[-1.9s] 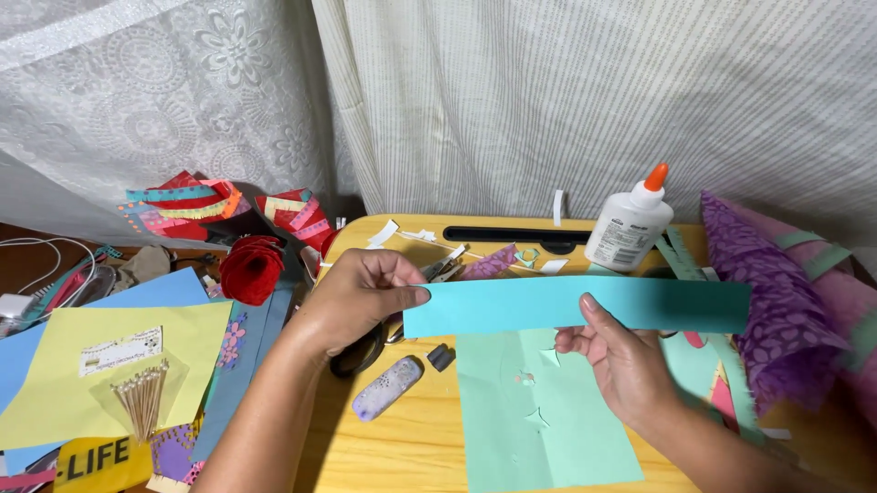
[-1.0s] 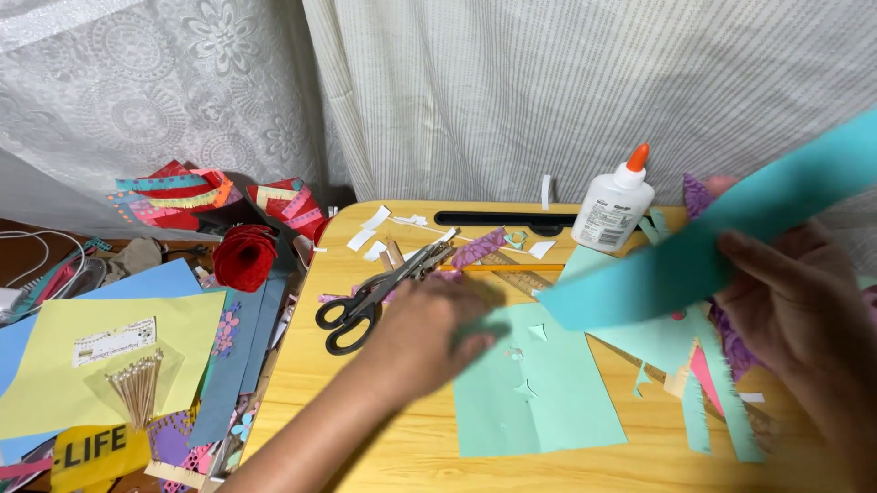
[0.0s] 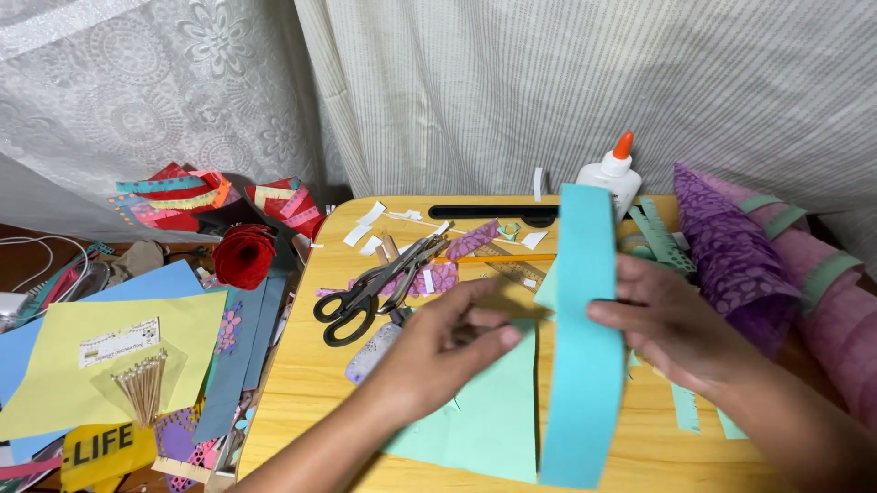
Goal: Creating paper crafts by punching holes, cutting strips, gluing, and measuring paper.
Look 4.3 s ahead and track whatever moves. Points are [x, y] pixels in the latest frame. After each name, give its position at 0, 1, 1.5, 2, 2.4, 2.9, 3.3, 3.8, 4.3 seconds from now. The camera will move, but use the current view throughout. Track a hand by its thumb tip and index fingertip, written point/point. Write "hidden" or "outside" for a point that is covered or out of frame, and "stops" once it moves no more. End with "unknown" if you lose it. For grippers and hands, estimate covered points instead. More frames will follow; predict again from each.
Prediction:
turquoise paper strip: [586, 329] [530, 366] [549, 366] [603, 352] [731, 326] [692, 349] [704, 353] [747, 357] [731, 363]
mint paper with butterfly cutout: [548, 290] [613, 262] [611, 267] [631, 277] [623, 295] [604, 290] stops
clear plastic ruler: [518, 271] [518, 271] [518, 271] [518, 271] [518, 271] [518, 271] [518, 271] [571, 321] [569, 355]
left hand: [518, 336]/[514, 280] [513, 349]/[502, 313] [532, 354]/[520, 305] [581, 338]/[579, 326] [549, 373]/[630, 363] [478, 297]/[488, 287] [525, 300]/[540, 294] [657, 443]/[626, 386] [631, 483]/[638, 415]
right hand: [586, 312]/[562, 277] [644, 311]/[641, 317] [595, 333]/[581, 312] [598, 310]/[577, 300] [725, 307]/[679, 300] [679, 329]/[629, 315] [694, 333]/[636, 318] [731, 329]/[669, 311] [717, 337]/[657, 319]

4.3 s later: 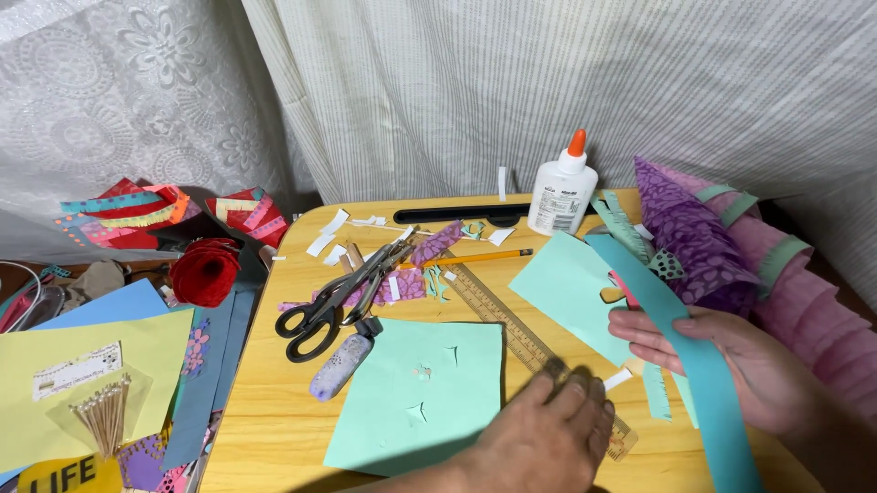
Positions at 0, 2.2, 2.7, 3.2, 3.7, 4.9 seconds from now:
turquoise paper strip: [692, 349] hidden hidden hidden [566, 332] [612, 344]
mint paper sheet with small slits: [421, 394] [421, 376] [430, 365] [418, 344] [407, 330] [367, 322]
clear plastic ruler: [534, 353] hidden hidden hidden [501, 272] [543, 289]
orange pencil: [473, 257] [473, 257] [473, 257] [473, 257] [473, 257] [405, 313]
left hand: [602, 476]/[607, 407] [434, 404]/[459, 366] [479, 432]/[485, 354] [460, 391]/[460, 318] [447, 365]/[445, 299] [408, 302]/[401, 288]

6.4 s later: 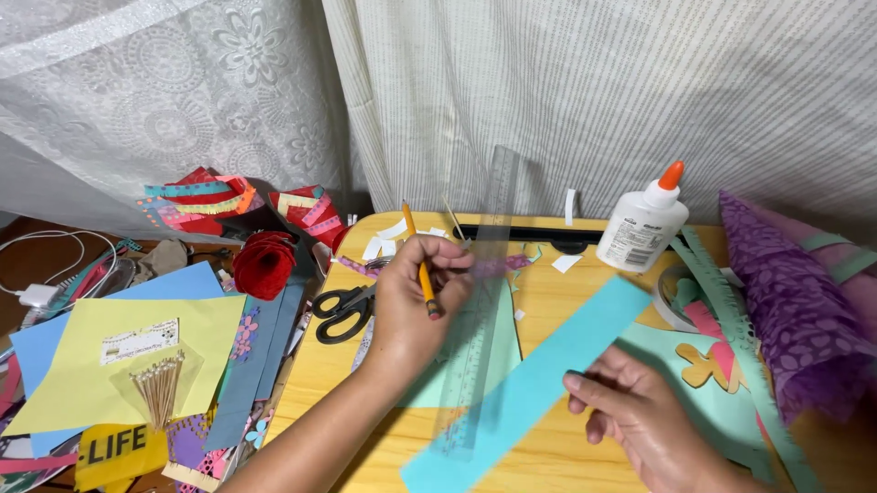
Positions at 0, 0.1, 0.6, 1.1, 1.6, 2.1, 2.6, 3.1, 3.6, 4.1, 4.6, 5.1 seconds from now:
turquoise paper strip: [537, 379] [526, 381] [526, 381] [526, 366] [515, 368] [522, 353] [531, 351] [532, 370] [524, 367] [533, 366] [531, 358] [531, 354]
clear plastic ruler: [480, 308] [476, 321] [536, 369] [543, 367] [537, 365] [541, 353] [590, 341] [577, 360] [552, 354] stops
orange pencil: [421, 263] [415, 273] [478, 347] [502, 356] [496, 352] [496, 349] [496, 354] [509, 338] [494, 280] [502, 312] [485, 299] [498, 329]
narrow purple patterned paper scrap: [503, 266] [503, 266] [503, 266] [503, 266] [503, 266] [503, 266] [503, 266] [503, 266] [503, 266] [503, 266] [482, 262] [485, 263]
left hand: [463, 278]/[459, 261] [456, 292]/[455, 274] [507, 379]/[518, 360] [515, 390]/[527, 367] [497, 380]/[514, 368] [492, 388]/[510, 373] [505, 385]/[516, 370] [533, 369]/[529, 346] [484, 314]/[517, 280] [525, 358]/[526, 319] [506, 331]/[519, 296] [530, 377]/[524, 335]
right hand: [571, 387]/[586, 363] [589, 388]/[617, 329] [568, 419]/[556, 372] [584, 416]/[579, 368] [552, 428]/[537, 429] [546, 444]/[530, 442] [537, 448]/[547, 448] [652, 472]/[605, 452] [571, 432]/[534, 406] [590, 433]/[546, 410] [564, 451]/[539, 403] [562, 448]/[546, 341]

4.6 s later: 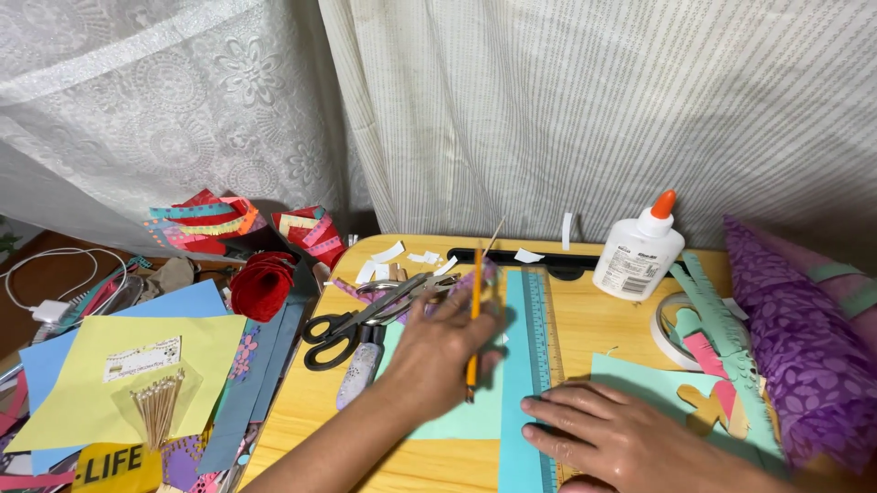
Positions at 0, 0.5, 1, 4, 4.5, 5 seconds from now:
clear plastic ruler: [545, 377] [550, 377] [550, 377] [548, 398] stops
orange pencil: [474, 322] [485, 353] [488, 351] [552, 475] [487, 398] [486, 383]
left hand: [496, 354]/[510, 318] [519, 404]/[515, 360] [519, 398]/[515, 358] [502, 464]/[510, 444] [518, 462]/[517, 412] [523, 460]/[519, 388]
right hand: [553, 484]/[528, 431] [553, 479]/[537, 366] [555, 474]/[542, 355] outside/[544, 364] outside/[551, 360] outside/[548, 353]

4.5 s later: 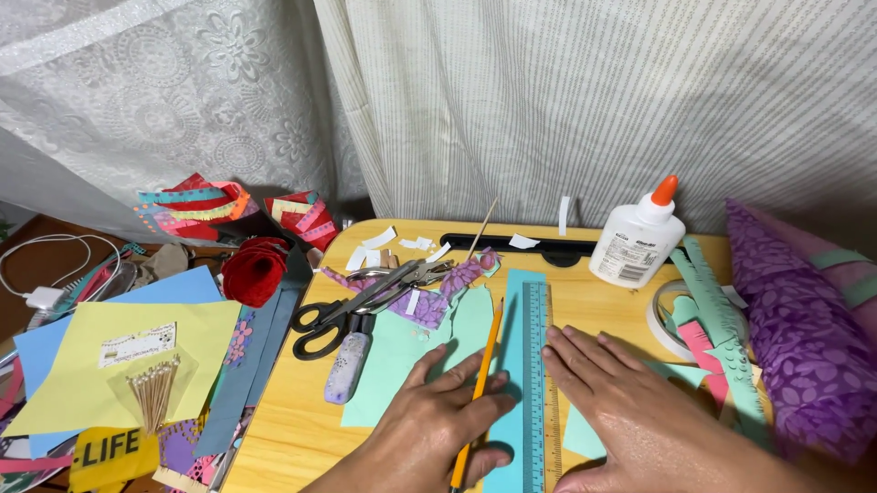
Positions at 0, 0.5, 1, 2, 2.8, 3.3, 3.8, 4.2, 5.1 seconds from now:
turquoise paper strip: [515, 390] [512, 393] [513, 386] [511, 376] [511, 371] [511, 373] [513, 376] [511, 375] [516, 387]
clear plastic ruler: [541, 394] [541, 392] [545, 388] [544, 380] [544, 376] [545, 377] [545, 379] [544, 379] [546, 391]
orange pencil: [478, 390] [477, 375] [476, 364] [477, 338] [480, 338] [482, 336] stops
left hand: [509, 455]/[509, 405] [514, 453]/[511, 380] [512, 436]/[509, 368] [513, 399]/[511, 343] [515, 396]/[512, 344] stops
right hand: [550, 492]/[544, 352] [544, 491]/[541, 345] [548, 474]/[545, 336] [547, 460]/[545, 324] [546, 460]/[543, 324] [551, 464]/[543, 323] [552, 466]/[544, 324] [550, 467]/[543, 324] [559, 478]/[546, 324]

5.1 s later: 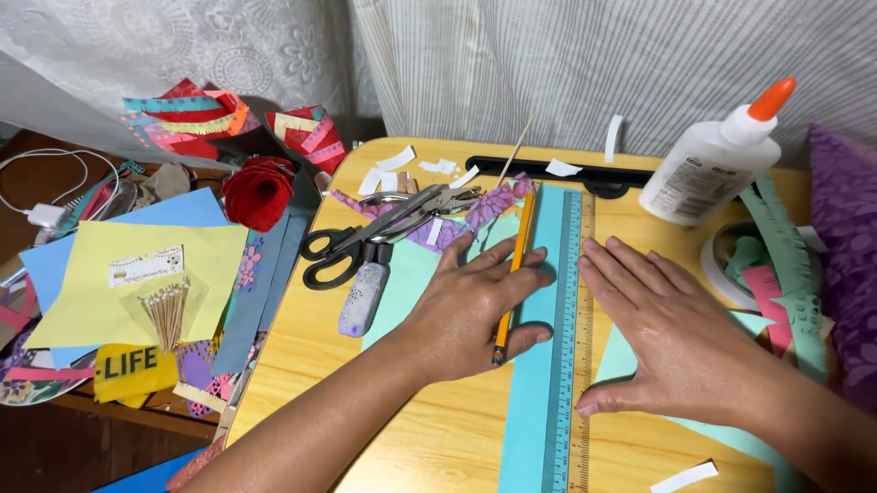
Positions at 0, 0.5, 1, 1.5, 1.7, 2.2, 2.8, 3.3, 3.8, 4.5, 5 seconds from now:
orange pencil: [515, 271] [513, 274] [513, 277] [513, 277] [511, 271] [506, 256] [522, 291] [521, 293] [518, 293] [516, 283] [515, 282]
left hand: [544, 337]/[547, 284] [544, 338]/[546, 286] [542, 339]/[544, 287] [542, 339]/[544, 288] [547, 324]/[550, 269] [538, 257]/[559, 237] [535, 319]/[554, 287] [534, 318]/[552, 291] [538, 327]/[550, 292] [537, 319]/[548, 274] [536, 322]/[547, 275]
right hand: [577, 416]/[581, 261] [571, 416]/[580, 261] [567, 414]/[578, 261] [566, 413]/[579, 262] [564, 411]/[578, 262] [562, 404]/[578, 261] [563, 401]/[576, 258] [565, 403]/[577, 259] stops

